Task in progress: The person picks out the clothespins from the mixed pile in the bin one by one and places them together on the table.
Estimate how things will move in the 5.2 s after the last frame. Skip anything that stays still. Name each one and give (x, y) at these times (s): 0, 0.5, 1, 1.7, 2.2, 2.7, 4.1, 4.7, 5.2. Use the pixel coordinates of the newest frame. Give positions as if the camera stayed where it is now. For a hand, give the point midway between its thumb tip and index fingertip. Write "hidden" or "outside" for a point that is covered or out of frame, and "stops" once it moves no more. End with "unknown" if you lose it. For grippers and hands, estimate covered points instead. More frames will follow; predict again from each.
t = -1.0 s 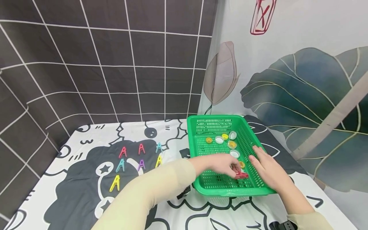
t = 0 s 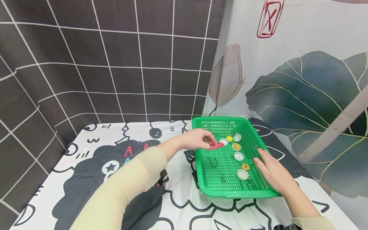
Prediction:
red clothespin: (216, 146) (200, 139) (174, 138) (147, 145) (136, 152) (124, 168) (118, 199) (117, 201) (115, 203)
left hand: (215, 147) (199, 141) (177, 137) (150, 147) (139, 154) (127, 170) (122, 203) (120, 204) (123, 183)

